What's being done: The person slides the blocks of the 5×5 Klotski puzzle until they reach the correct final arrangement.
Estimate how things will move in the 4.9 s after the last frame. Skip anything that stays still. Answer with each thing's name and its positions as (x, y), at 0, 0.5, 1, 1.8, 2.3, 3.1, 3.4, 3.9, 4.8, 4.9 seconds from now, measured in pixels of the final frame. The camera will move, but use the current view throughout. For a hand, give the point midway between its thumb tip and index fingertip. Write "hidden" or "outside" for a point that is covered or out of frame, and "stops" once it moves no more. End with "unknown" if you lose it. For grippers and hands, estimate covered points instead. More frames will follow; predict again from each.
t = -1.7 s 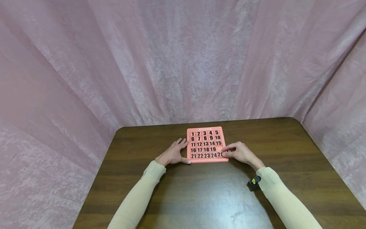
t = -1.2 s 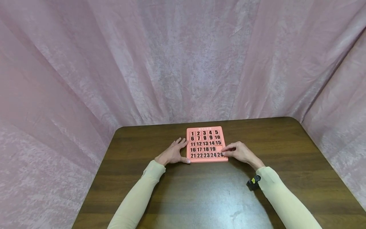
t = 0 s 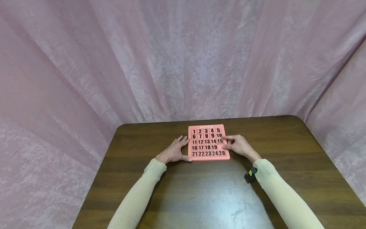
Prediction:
right hand: (220, 141) (220, 141) (220, 143) (221, 144) (220, 137) (220, 138) (220, 139) (220, 140) (218, 131) (218, 131)

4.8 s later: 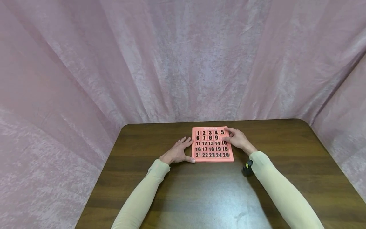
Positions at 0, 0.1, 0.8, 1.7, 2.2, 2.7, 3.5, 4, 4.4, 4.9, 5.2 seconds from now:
right hand: (222, 133) (222, 133) (222, 133) (221, 133) (219, 133) (218, 131) (218, 132) (215, 130) (215, 130) (216, 129) (221, 130)

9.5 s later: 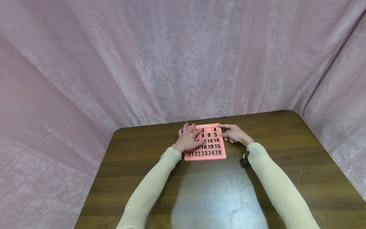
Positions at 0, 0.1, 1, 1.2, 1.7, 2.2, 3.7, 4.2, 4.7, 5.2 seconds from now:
pink tile numbered 3: (202, 130) (203, 130) (209, 130) stops
pink tile numbered 2: (196, 130) (196, 130) (196, 130) (196, 130) (197, 130) (197, 130) (204, 129) stops
pink tile numbered 1: (191, 131) (191, 131) (191, 131) (191, 131) (191, 131) (191, 131) (196, 130) stops
left hand: (201, 134) (201, 135) (205, 134) (197, 134) (198, 134) (196, 134) (196, 133) (197, 134) (190, 139) (193, 138)

